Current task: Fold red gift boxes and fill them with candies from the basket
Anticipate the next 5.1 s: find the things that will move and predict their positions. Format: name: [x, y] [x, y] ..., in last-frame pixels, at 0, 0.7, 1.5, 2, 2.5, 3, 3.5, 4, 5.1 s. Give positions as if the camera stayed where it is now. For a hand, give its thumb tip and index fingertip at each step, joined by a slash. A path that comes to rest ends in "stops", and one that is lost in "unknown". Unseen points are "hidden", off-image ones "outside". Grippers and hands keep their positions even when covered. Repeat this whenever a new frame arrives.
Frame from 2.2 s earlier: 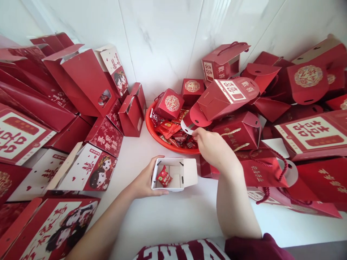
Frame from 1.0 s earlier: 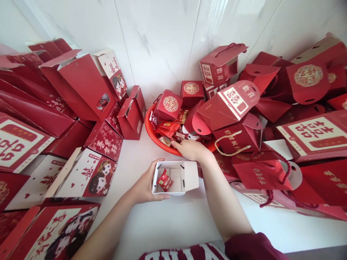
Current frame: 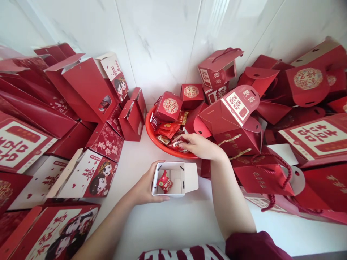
small dark red gift box with red cord: [172, 178] [172, 180] [172, 181] [171, 185] [171, 186] [165, 187] [164, 189] [169, 192] [149, 169]
small red wrapped candy: [181, 143] [180, 163] [174, 181] [176, 182] [175, 184] [169, 185] hidden hidden hidden
left hand: [169, 200]/[165, 163] [169, 200]/[165, 163] [170, 200]/[166, 162] [146, 168]/[156, 155] [153, 170]/[157, 163] [156, 174]/[159, 164] [157, 174]/[158, 163] [158, 182]/[167, 178] [153, 173]/[150, 155]
right hand: [179, 145]/[176, 146] [177, 155]/[180, 156] [179, 166]/[174, 166] [186, 158]/[181, 159] [213, 195]/[212, 198] [193, 191]/[198, 175] [175, 214]/[170, 191] [180, 195]/[183, 175] [176, 198]/[172, 181]

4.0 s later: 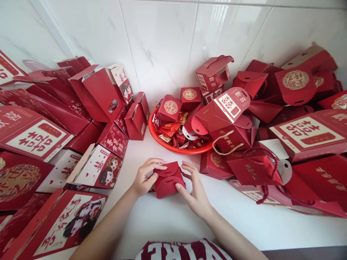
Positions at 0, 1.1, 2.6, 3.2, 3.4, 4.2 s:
small dark red gift box with red cord: [168, 180] [151, 162] [130, 143] stops
left hand: [158, 173]/[167, 170] [154, 167]/[152, 150] [138, 148]/[142, 139] [163, 167]/[168, 163] [172, 171]/[176, 162] unknown
right hand: [178, 185]/[181, 168] [175, 188]/[172, 174] [177, 187]/[173, 177] [177, 187]/[172, 180] [178, 184]/[172, 180] outside

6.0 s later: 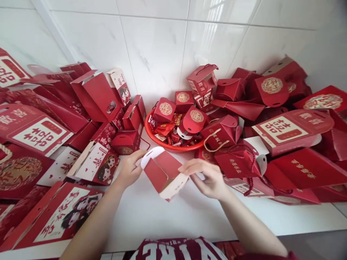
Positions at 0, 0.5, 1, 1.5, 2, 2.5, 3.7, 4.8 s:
red gift box with double-happiness label: [165, 173] [165, 172] [166, 170] [169, 172] [170, 179] [170, 179] [169, 178] [165, 171]
left hand: [147, 159]/[153, 154] [161, 181]/[164, 160] [164, 189]/[168, 157] [162, 188]/[168, 159] [161, 197]/[175, 170] [165, 201]/[169, 169] [169, 196]/[164, 153] [166, 185]/[158, 151]
right hand: [192, 174]/[186, 175] [174, 185]/[169, 176] [169, 188]/[167, 178] [179, 169]/[190, 178] [182, 174]/[187, 178] [184, 176]/[176, 161] [181, 175]/[177, 161] [179, 159]/[176, 155]

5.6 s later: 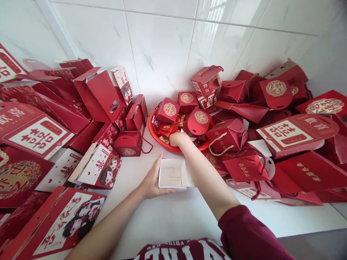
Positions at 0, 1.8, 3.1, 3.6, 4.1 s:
dark red snack packet with cream label: hidden [180, 141] [168, 174] stops
right hand: [167, 143]/[170, 141] [179, 148]/[178, 143] [166, 155]/[163, 159] unknown

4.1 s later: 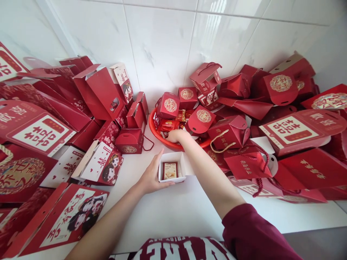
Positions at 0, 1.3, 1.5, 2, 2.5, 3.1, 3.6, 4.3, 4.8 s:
red gift box with double-happiness label: [172, 168] [176, 167] [176, 167] [176, 168] [175, 167] [172, 165] [173, 170] [173, 171] [166, 174]
bright red candy packet: hidden [181, 132] [183, 134] [175, 148] [170, 170] [168, 168] [168, 169] [170, 172] [168, 173]
left hand: [174, 184]/[162, 149] [173, 183]/[163, 150] [173, 183]/[164, 150] [173, 184]/[166, 151] [173, 185]/[164, 151] [171, 180]/[162, 149] [157, 168]/[159, 147] [156, 170]/[161, 159] [157, 166]/[157, 155]
right hand: [165, 141]/[168, 140] [179, 135]/[180, 134] [179, 137]/[182, 137] [177, 145]/[173, 147] [176, 125]/[171, 128] [163, 132]/[164, 135] [177, 143]/[185, 155] [198, 183]/[188, 162] [182, 188]/[191, 152]

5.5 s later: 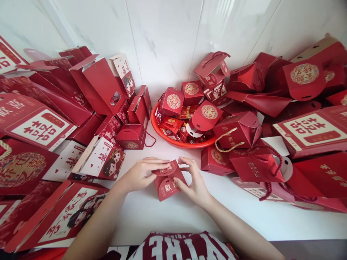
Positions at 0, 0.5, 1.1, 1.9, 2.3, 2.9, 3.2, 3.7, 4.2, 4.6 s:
red gift box with double-happiness label: [169, 180] [172, 176] [153, 160] [127, 124] [124, 117] [129, 120] [126, 120] [118, 120] stops
small red cube box with gold emblem: [172, 103] [172, 103] [172, 103] [172, 103] [172, 103] [172, 103] [172, 103] [172, 103] [173, 101] [173, 91]
left hand: [160, 173]/[171, 166] [166, 189]/[174, 170] [158, 171]/[154, 153] [134, 126]/[122, 113] [134, 121]/[118, 107] [136, 121]/[124, 110] [135, 120]/[121, 111] [160, 111]/[150, 94] [176, 95]/[170, 98] [176, 94]/[155, 72]
right hand: [177, 179]/[179, 159] [178, 177]/[177, 160] [179, 177]/[177, 161] [181, 177]/[180, 161] [180, 179]/[177, 163] [179, 180]/[175, 165] [178, 180]/[173, 166] stops

